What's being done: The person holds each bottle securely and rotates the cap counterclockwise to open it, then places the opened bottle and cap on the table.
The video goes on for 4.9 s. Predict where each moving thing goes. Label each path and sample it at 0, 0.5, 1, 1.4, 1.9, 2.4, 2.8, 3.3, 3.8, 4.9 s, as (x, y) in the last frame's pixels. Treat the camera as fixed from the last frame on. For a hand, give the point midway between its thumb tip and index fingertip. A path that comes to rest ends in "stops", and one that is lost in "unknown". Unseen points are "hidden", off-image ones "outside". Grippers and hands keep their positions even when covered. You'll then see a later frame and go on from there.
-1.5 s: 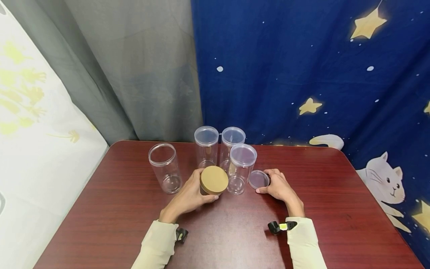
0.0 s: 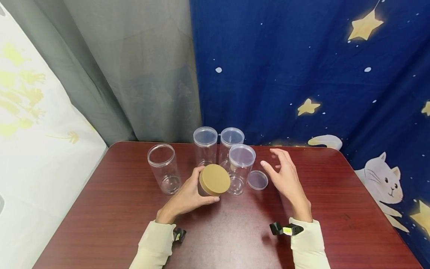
gold lid: (215, 179) (216, 179) (217, 180) (218, 180) (219, 181) (219, 181) (218, 181) (219, 186) stops
left hand: (209, 183) (211, 182) (213, 183) (214, 183) (214, 184) (213, 184) (213, 185) (212, 189) stops
right hand: (263, 156) (253, 158) (235, 167) (218, 182) (213, 185) (211, 184) (210, 184) (210, 187) (207, 192) (210, 193)

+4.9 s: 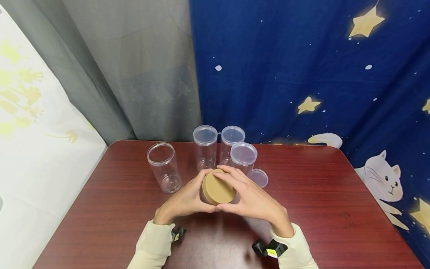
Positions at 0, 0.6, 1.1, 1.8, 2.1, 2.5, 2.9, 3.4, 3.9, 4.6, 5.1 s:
right hand: (210, 192) (210, 185) stops

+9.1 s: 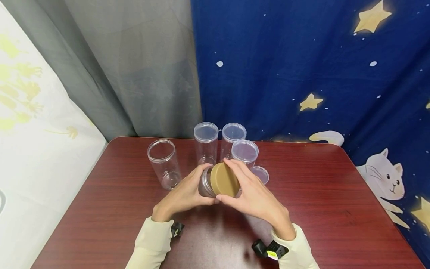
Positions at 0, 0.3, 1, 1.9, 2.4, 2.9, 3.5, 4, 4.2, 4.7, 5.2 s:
gold lid: (225, 179) (228, 178) (233, 178) (245, 174) (257, 167) (263, 164) (269, 162) (269, 161) stops
right hand: (216, 179) (218, 178) (224, 178) (238, 172) (250, 165) (257, 162) (264, 159) stops

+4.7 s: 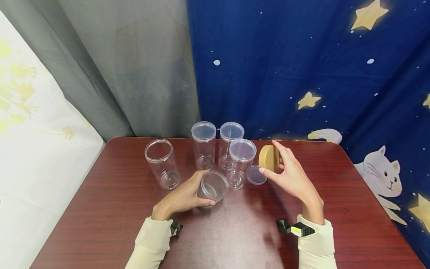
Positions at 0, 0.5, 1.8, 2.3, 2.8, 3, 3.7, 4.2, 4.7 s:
gold lid: (269, 159) (270, 159) (271, 160) (272, 160) (276, 161) (276, 163) (278, 167) stops
left hand: (208, 187) (208, 188) (205, 192) (198, 177) (194, 166) (194, 165) (192, 161) (194, 152) (196, 150)
right hand: (263, 156) (264, 156) (266, 158) (269, 158) (272, 161) (273, 163) (276, 166) stops

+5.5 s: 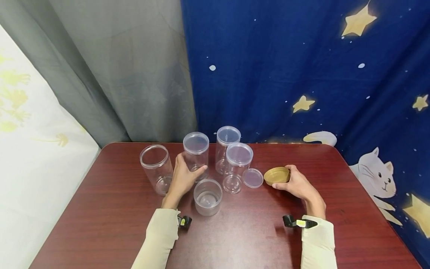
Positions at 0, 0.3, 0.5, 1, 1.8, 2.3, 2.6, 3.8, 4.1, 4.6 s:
tall clear jar with clear lid: (196, 155) (196, 155) (197, 153) (197, 152) (196, 150) (203, 152) (205, 154) (225, 166) (227, 168) (231, 170)
left hand: (191, 160) (190, 159) (190, 158) (190, 155) (191, 155) (196, 156) (198, 157) (217, 168) (219, 169) (221, 173)
right hand: (276, 176) (276, 180) (275, 181) (275, 183) (274, 184) (273, 178) (275, 168) (247, 158) (244, 161) (239, 165)

